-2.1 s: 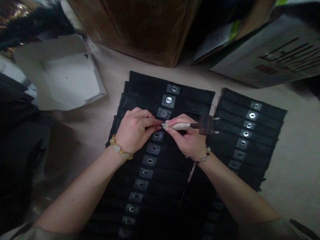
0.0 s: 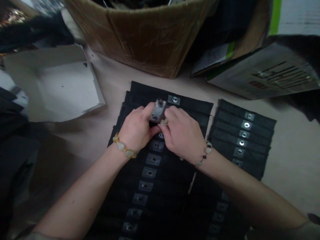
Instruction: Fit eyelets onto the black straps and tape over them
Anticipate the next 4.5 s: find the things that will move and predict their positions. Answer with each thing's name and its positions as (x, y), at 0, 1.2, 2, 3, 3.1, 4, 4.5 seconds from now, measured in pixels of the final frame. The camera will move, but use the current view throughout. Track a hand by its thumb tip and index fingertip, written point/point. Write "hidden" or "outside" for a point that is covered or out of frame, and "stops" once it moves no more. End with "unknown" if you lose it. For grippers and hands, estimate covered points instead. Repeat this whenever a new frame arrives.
metal eyelet tool with tape-wrapped handle: (160, 115) (202, 104) (161, 100) (196, 110) (227, 105) (215, 90) (206, 91)
left hand: (160, 123)/(162, 110) (170, 112)/(173, 108) (163, 110)/(164, 99) (165, 112)/(167, 98) (162, 111)/(167, 97) (171, 112)/(179, 104) (171, 112)/(177, 106)
right hand: (162, 124)/(157, 121) (178, 110)/(179, 109) (166, 108)/(161, 103) (180, 109)/(177, 108) (187, 106)/(185, 103) (188, 95)/(190, 93) (181, 96)/(182, 95)

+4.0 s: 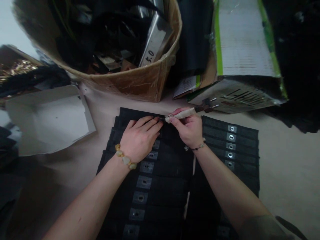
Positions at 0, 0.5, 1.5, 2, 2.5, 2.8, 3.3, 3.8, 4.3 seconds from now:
metal eyelet tool with tape-wrapped handle: (191, 111) (185, 112) (168, 91) (152, 103) (184, 109) (174, 116) (181, 120) (174, 166) (168, 191)
left hand: (157, 132)/(164, 124) (157, 132)/(162, 126) (153, 130)/(158, 123) (153, 130)/(158, 124) (147, 127)/(153, 121) (140, 125)/(147, 120) (138, 125)/(145, 120) stops
right hand: (169, 117)/(172, 114) (164, 118)/(165, 116) (156, 108)/(154, 106) (153, 116)/(150, 110) (165, 115)/(166, 114) (163, 116)/(163, 113) (160, 128)/(160, 125) (150, 164)/(149, 158) (145, 176)/(144, 171)

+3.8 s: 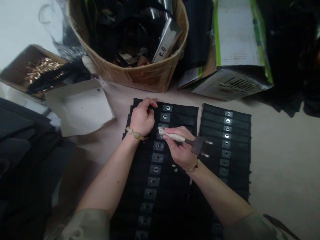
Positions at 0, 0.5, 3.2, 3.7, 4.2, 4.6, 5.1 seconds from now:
metal eyelet tool with tape-wrapped handle: (184, 140) (180, 159) outside outside outside outside outside
left hand: (150, 113)/(157, 107) (150, 113)/(157, 108) outside outside outside outside outside
right hand: (167, 137)/(166, 133) (162, 148)/(161, 145) outside outside outside outside outside

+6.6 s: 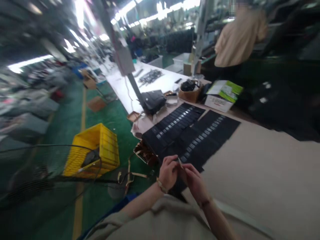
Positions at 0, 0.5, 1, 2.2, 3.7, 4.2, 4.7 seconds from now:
long strip of masking tape: hidden hidden hidden (262, 217) outside outside outside
small piece of masking tape: hidden hidden hidden hidden (185, 171) (180, 173) (173, 173)
left hand: (176, 167)/(180, 167) (186, 176)/(184, 171) (181, 171)/(181, 171) (178, 161)/(176, 159) (188, 171)/(184, 170) (184, 174)/(179, 172) (175, 172)/(172, 172)

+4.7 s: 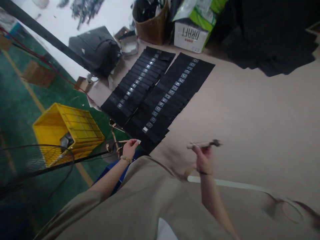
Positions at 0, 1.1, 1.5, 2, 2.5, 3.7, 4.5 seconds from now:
metal eyelet tool with tape-wrapped handle: hidden (167, 130) (160, 132) (200, 171) outside stops
long strip of masking tape: (235, 186) (235, 186) (235, 186) (235, 186) (235, 186) (219, 169) (219, 180)
small piece of masking tape: (138, 141) (132, 140) (131, 140) (136, 141) (140, 144) (144, 126) (144, 126)
left hand: (139, 141)/(138, 141) (131, 140)/(132, 141) (131, 140)/(132, 141) (135, 140)/(136, 140) (139, 144)/(140, 143) (157, 138)/(159, 138) (151, 146)/(152, 143)

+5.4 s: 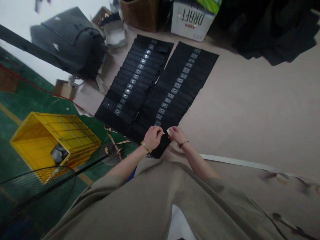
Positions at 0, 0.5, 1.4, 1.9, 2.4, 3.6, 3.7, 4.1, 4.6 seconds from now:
long strip of masking tape: (233, 162) (239, 166) (230, 157) (233, 157) (259, 176) (244, 165) (244, 166) (240, 167) (242, 161)
small piece of masking tape: (163, 133) (159, 126) (158, 116) (161, 120) stops
left hand: (161, 131)/(162, 133) (162, 126)/(161, 122) (159, 117)/(159, 118) (168, 127)/(169, 126) (178, 134)/(180, 135) (162, 110)/(159, 106) (169, 115)/(168, 113) (172, 134)/(175, 133) (166, 105)/(165, 105)
right hand: (169, 128)/(168, 132) (170, 137)/(170, 137) (169, 124)/(168, 127) (166, 127)/(168, 132) (178, 133)/(175, 133) (178, 134)/(178, 138) (178, 133)/(180, 138) (174, 134)/(173, 135) (181, 126)/(182, 127)

